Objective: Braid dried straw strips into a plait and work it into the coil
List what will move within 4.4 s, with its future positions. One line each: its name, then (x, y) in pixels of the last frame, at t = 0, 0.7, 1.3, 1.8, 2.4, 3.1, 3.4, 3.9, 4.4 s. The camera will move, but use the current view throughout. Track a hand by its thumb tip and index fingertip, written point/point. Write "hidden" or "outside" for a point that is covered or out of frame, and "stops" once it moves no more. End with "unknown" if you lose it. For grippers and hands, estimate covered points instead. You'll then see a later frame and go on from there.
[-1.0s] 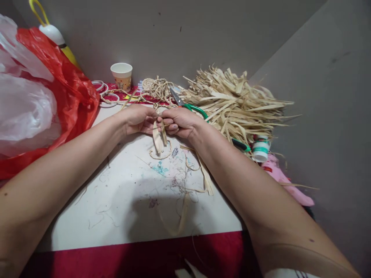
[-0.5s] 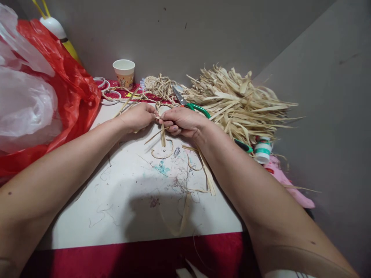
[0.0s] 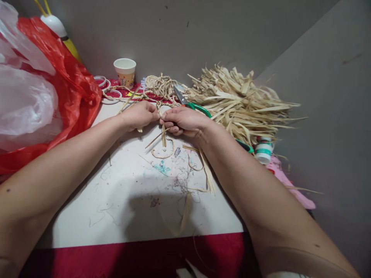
braided straw plait with loose ends: (161, 121) (160, 121) (158, 120) (158, 119) (157, 116) (158, 115) (157, 114) (157, 115) (158, 117)
single dried straw strip: (208, 174) (208, 174) (208, 174) (208, 174) (208, 174) (208, 168) (210, 167) (187, 145) (184, 144)
right hand: (161, 121)/(163, 122) (163, 123)/(166, 126) (158, 122)/(163, 126) (154, 144)/(159, 147) (179, 104)/(184, 97) (194, 135)/(201, 138) (195, 136)/(196, 138) (166, 120)/(167, 122) (161, 119)/(166, 119)

